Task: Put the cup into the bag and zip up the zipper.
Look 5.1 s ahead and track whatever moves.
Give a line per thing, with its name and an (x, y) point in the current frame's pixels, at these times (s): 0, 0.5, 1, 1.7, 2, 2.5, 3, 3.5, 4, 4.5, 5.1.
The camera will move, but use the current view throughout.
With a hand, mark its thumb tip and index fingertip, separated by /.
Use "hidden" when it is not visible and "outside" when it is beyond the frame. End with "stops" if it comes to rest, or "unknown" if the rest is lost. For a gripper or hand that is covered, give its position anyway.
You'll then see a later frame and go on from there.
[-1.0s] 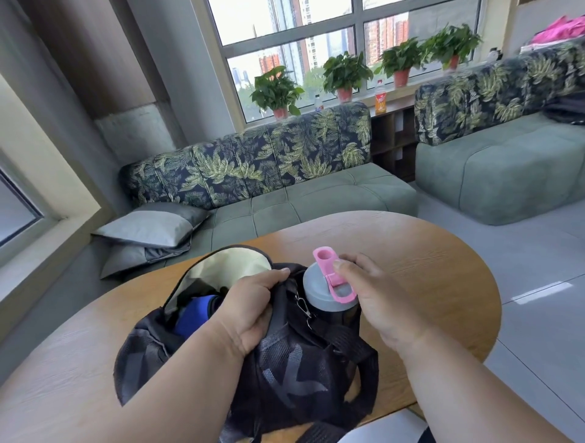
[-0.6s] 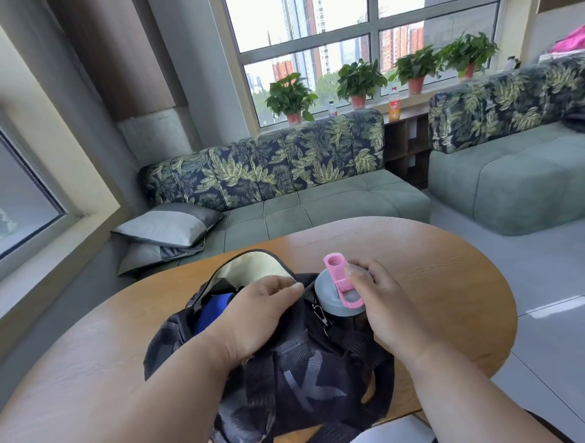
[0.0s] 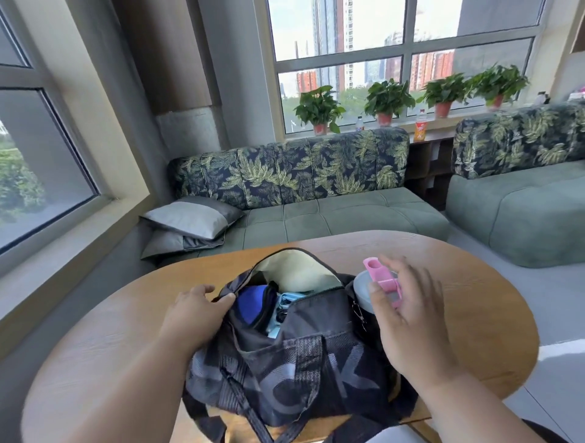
black duffel bag with LOCK lettering: (292, 356) (273, 364) (256, 376) (253, 374) (250, 376) (248, 376) (250, 375) (245, 359) (245, 356) (245, 363) (268, 333)
left hand: (232, 294)/(216, 293) (202, 299)/(207, 309) (199, 321)/(213, 329) (200, 308)/(203, 329) (200, 311)/(214, 322) (195, 311)/(209, 321) (186, 309)/(202, 319) (132, 305)/(144, 322) (112, 319)/(131, 331) (131, 364)/(162, 378) (202, 336)/(199, 327)
right hand: (376, 283)/(378, 263) (254, 306)/(253, 300) (214, 303)/(219, 313) (210, 311)/(220, 306) (209, 316)/(199, 316) (190, 322)/(202, 316) (219, 312)/(213, 317) (254, 287)/(250, 298) (341, 261)/(336, 267) (347, 332)/(388, 303) (342, 330)/(359, 314)

